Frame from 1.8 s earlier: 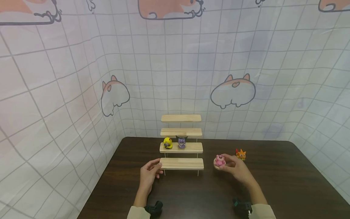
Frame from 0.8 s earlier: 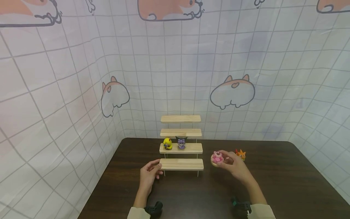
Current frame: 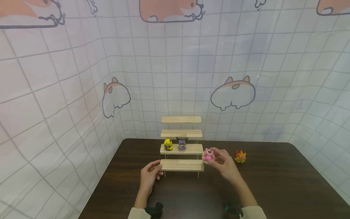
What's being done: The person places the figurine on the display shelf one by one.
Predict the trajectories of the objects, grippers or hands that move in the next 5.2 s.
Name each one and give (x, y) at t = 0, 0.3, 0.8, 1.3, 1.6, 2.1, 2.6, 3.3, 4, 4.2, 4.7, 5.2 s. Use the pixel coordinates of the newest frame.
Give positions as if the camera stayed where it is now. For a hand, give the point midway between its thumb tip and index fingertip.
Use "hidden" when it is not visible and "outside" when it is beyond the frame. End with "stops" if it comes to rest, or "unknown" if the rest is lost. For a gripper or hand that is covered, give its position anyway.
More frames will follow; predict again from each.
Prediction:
pink bear figurine on round base: (208, 156) (206, 154) (203, 150) (199, 148) stops
right hand: (207, 153) (204, 152) (201, 147) (198, 145) (197, 144) (195, 144) (196, 143) (198, 143) (222, 152) (232, 151) (246, 154) (242, 155)

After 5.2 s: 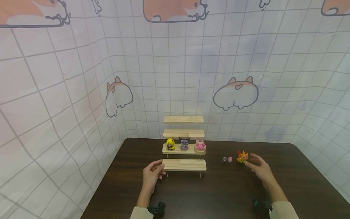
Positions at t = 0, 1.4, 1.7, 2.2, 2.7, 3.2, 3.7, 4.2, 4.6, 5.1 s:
orange spiky figurine: (243, 157) (243, 157) (243, 157) (245, 159) (243, 156) (240, 150) (232, 148) (223, 149) (216, 150) (209, 152)
right hand: (244, 156) (241, 156) (242, 157) (243, 157) (241, 154) (240, 148) (232, 146) (221, 148) (214, 149) (207, 150)

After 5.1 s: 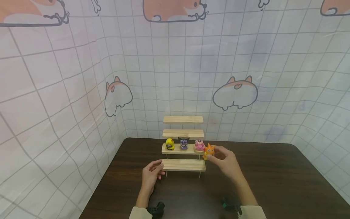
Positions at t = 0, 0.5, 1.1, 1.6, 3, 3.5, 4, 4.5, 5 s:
orange spiky figurine: (208, 151) (207, 151) (198, 154) (187, 161) (173, 161) stops
right hand: (206, 150) (205, 149) (195, 153) (185, 159) (171, 159) (170, 159) (169, 159) (169, 159) (178, 164)

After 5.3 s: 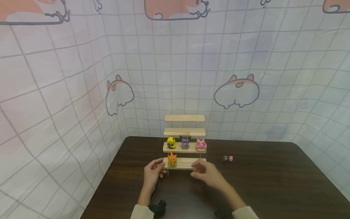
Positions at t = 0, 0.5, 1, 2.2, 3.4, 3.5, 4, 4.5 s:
right hand: (190, 168) (215, 167) (232, 162) (230, 156) stops

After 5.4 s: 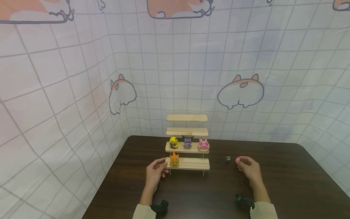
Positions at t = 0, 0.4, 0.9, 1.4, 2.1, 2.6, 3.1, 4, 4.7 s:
tiny pink figurine: (238, 160) (237, 160) (235, 156) (230, 153) (217, 153) (211, 154) (204, 156) (193, 160) (190, 160)
right hand: (234, 157) (233, 156) (231, 153) (227, 150) (214, 151) (208, 152) (202, 154) (190, 157) (188, 158)

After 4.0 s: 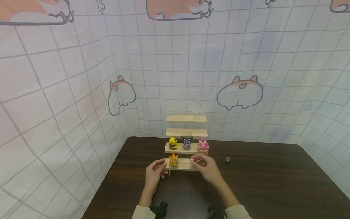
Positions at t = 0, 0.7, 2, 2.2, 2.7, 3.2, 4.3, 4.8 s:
right hand: (190, 158) (187, 158) (185, 159) (185, 160) (185, 160) (187, 161) (200, 159) (221, 150)

